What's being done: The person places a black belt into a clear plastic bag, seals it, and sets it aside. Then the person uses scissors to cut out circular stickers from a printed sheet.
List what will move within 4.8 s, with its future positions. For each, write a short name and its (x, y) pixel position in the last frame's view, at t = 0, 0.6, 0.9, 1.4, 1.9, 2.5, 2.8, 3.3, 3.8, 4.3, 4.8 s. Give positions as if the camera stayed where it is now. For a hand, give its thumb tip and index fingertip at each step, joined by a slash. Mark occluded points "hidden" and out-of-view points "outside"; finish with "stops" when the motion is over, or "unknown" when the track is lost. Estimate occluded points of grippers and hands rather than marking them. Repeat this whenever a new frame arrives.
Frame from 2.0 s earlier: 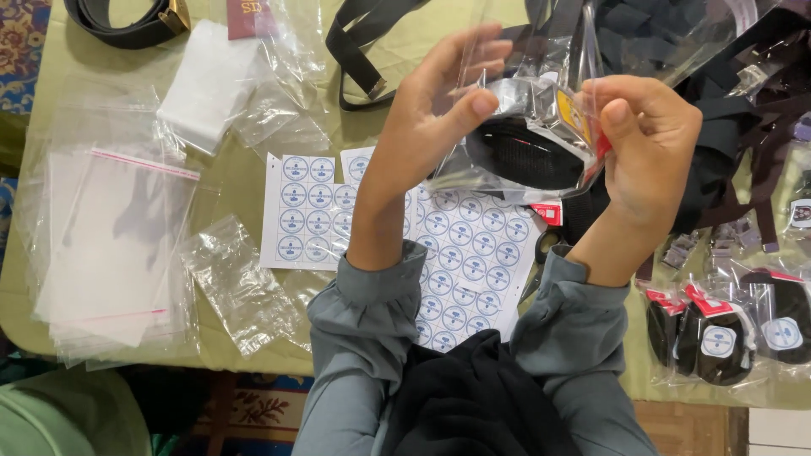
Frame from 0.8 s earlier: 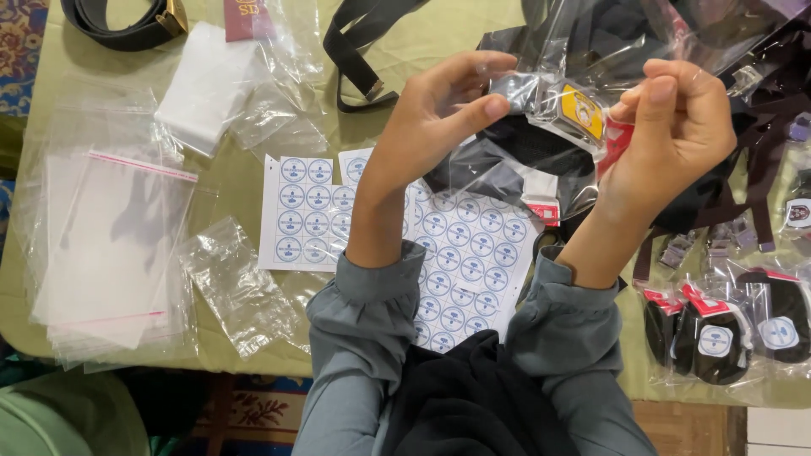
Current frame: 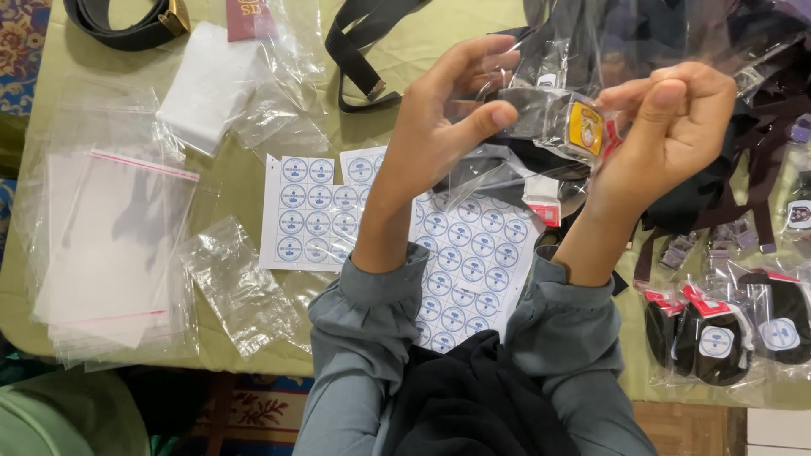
rolled black belt with yellow buckle: (554, 127) (644, 148) (611, 123) (524, 147) (508, 111) (490, 128) (485, 138) (537, 105) (487, 98) (453, 76) (460, 82)
clear plastic bag: (558, 101) (656, 106) (642, 94) (563, 100) (546, 111) (522, 115) (530, 99) (546, 64) (533, 129) (519, 118) (526, 112)
left hand: (516, 107)/(509, 42) (484, 188)/(476, 145) (506, 172)/(490, 165) (509, 107)/(498, 84) (496, 105)/(473, 95) (470, 90)/(444, 99) (478, 86)/(455, 97) (516, 185)/(522, 204) (422, 127)/(521, 68) (407, 100)/(473, 38) (427, 106)/(478, 42)
right hand: (678, 81)/(661, 82) (804, 89)/(740, 102) (779, 83)/(734, 90) (646, 76)/(629, 79) (606, 88)/(605, 83) (609, 92)/(634, 80) (599, 99)/(632, 77) (597, 61)/(613, 48) (617, 101)/(628, 88) (613, 168)/(611, 154) (616, 128)/(619, 135)

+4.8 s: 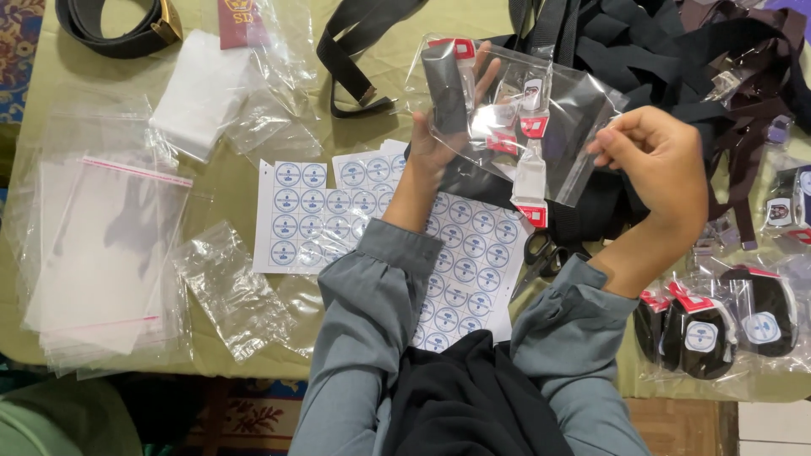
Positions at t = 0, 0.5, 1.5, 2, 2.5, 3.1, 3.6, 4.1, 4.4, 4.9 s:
rolled black belt with yellow buckle: (449, 87) (473, 89) (488, 102) (474, 94) (480, 102) (463, 83) (481, 67) (493, 67) (469, 73) (477, 73)
clear plastic bag: (513, 117) (538, 117) (523, 123) (521, 116) (515, 117) (476, 110) (484, 110) (503, 122) (480, 123) (486, 122)
left hand: (417, 112)/(465, 49) (445, 110)/(481, 60) (407, 74)/(489, 48) (436, 76)/(476, 65) (376, 74)/(433, 27) (399, 79)/(456, 38) (459, 89)/(489, 74) (477, 121)/(495, 100) (422, 79)/(463, 36) (465, 105)/(473, 35)
right hand: (600, 131)/(603, 138) (623, 133)/(604, 112) (502, 109)/(490, 92) (491, 133)/(468, 113) (508, 114)/(485, 107) (454, 109)/(453, 99) (455, 98)/(458, 79) (478, 92)/(477, 72) (449, 97)/(448, 86) (470, 99)/(466, 83)

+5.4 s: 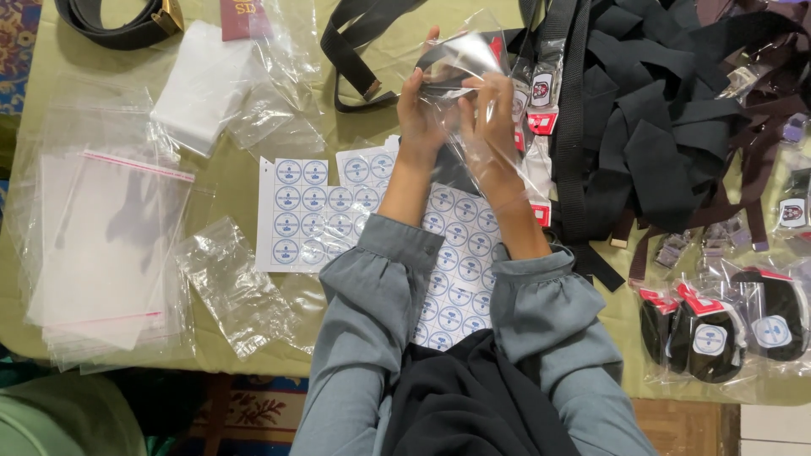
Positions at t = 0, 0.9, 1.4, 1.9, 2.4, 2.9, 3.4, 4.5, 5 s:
rolled black belt with yellow buckle: (459, 66) (446, 64) (496, 97) (503, 118) (483, 150) stops
clear plastic bag: (471, 108) (472, 107) (491, 143) (493, 169) (488, 160) stops
black-handled scissors: hidden hidden (546, 255) (546, 255) (546, 255) (552, 279) (581, 325) (580, 302) (601, 237)
partly cut sheet of round blue stickers: (329, 218) (329, 218) (329, 218) (329, 218) (329, 218) (329, 221) (329, 235) (539, 204) (495, 192)
left hand: (420, 70)/(437, 32) (418, 71)/(420, 89) (467, 93)/(499, 72) (479, 111)/(465, 94) (348, 134)/(337, 116) (270, 211)/(229, 193) (271, 211)/(260, 199) (442, 341)/(455, 297) (454, 242)/(446, 254)
right hand: (464, 97)/(464, 88) (491, 164)/(470, 130) (552, 122)/(530, 119) (540, 129)/(535, 137) (557, 216)/(557, 213) (590, 304)/(562, 269) (582, 345)/(597, 331) (522, 291)/(568, 259) (564, 225)/(604, 211)

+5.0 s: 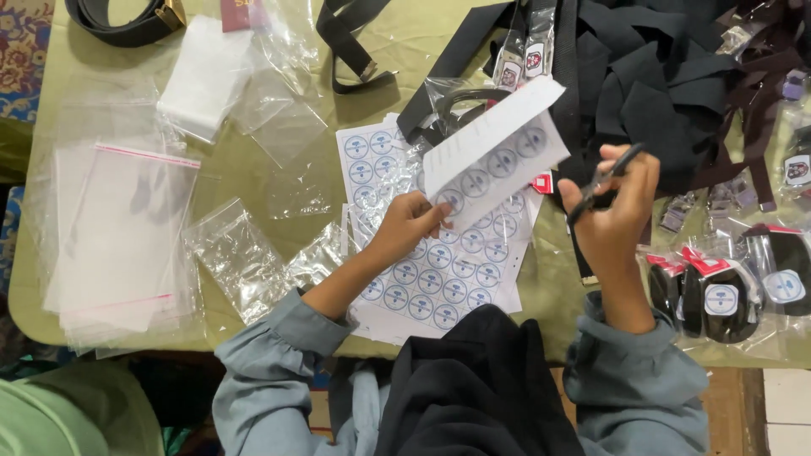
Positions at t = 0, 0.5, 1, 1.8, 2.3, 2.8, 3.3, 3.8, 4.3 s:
black-handled scissors: (598, 187) (454, 268) (476, 245) (470, 252) stops
partly cut sheet of round blue stickers: (492, 155) (434, 140) (414, 154) (409, 164) (414, 164) (415, 163) (414, 165) (412, 165) (405, 168)
left hand: (454, 207)/(446, 221) (451, 205)/(441, 199) (452, 223)/(443, 217) (447, 219)/(443, 232) (444, 224)/(439, 235) stops
right hand: (561, 180)/(601, 163) (444, 273)/(442, 291) (460, 250)/(459, 269) (463, 254)/(448, 269) (461, 262)/(453, 273) stops

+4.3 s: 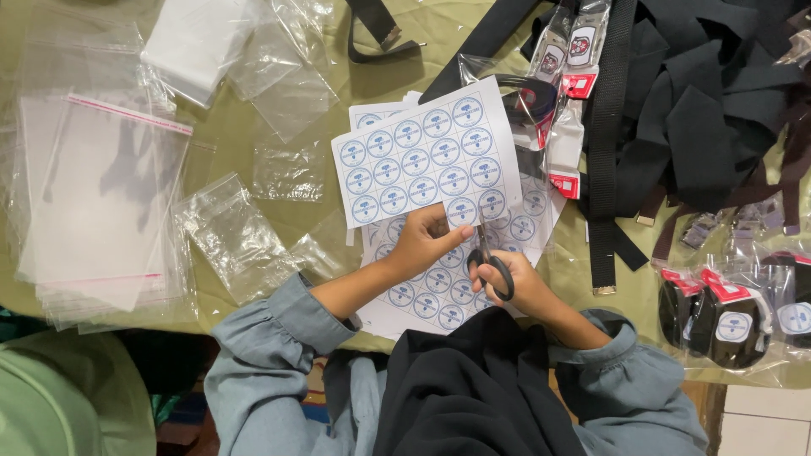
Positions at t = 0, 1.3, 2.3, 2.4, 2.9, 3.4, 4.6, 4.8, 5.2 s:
left hand: (467, 227)/(458, 234) (456, 214)/(455, 244) (458, 212)/(451, 244) (458, 212)/(451, 244) (462, 220)/(457, 246) stops

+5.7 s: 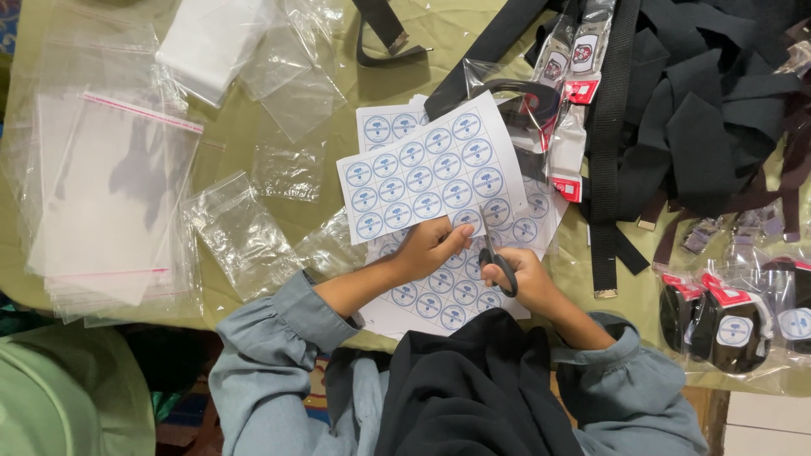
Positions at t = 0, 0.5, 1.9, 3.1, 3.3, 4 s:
black-handled scissors: (493, 258) (492, 258) (506, 283) (495, 257) stops
partly cut sheet of round blue stickers: (431, 171) (432, 171) (501, 171) (514, 151) (515, 151) (507, 152)
left hand: (471, 227)/(468, 247) (472, 228)/(464, 250) (459, 220)/(464, 218) (469, 218)/(465, 204) (473, 223)/(468, 208) (462, 206)/(461, 220)
right hand: (475, 262)/(482, 274) (476, 264)/(483, 274) (507, 316)/(506, 308) (481, 270)/(493, 286) (487, 259)/(492, 278) (487, 263)/(490, 286)

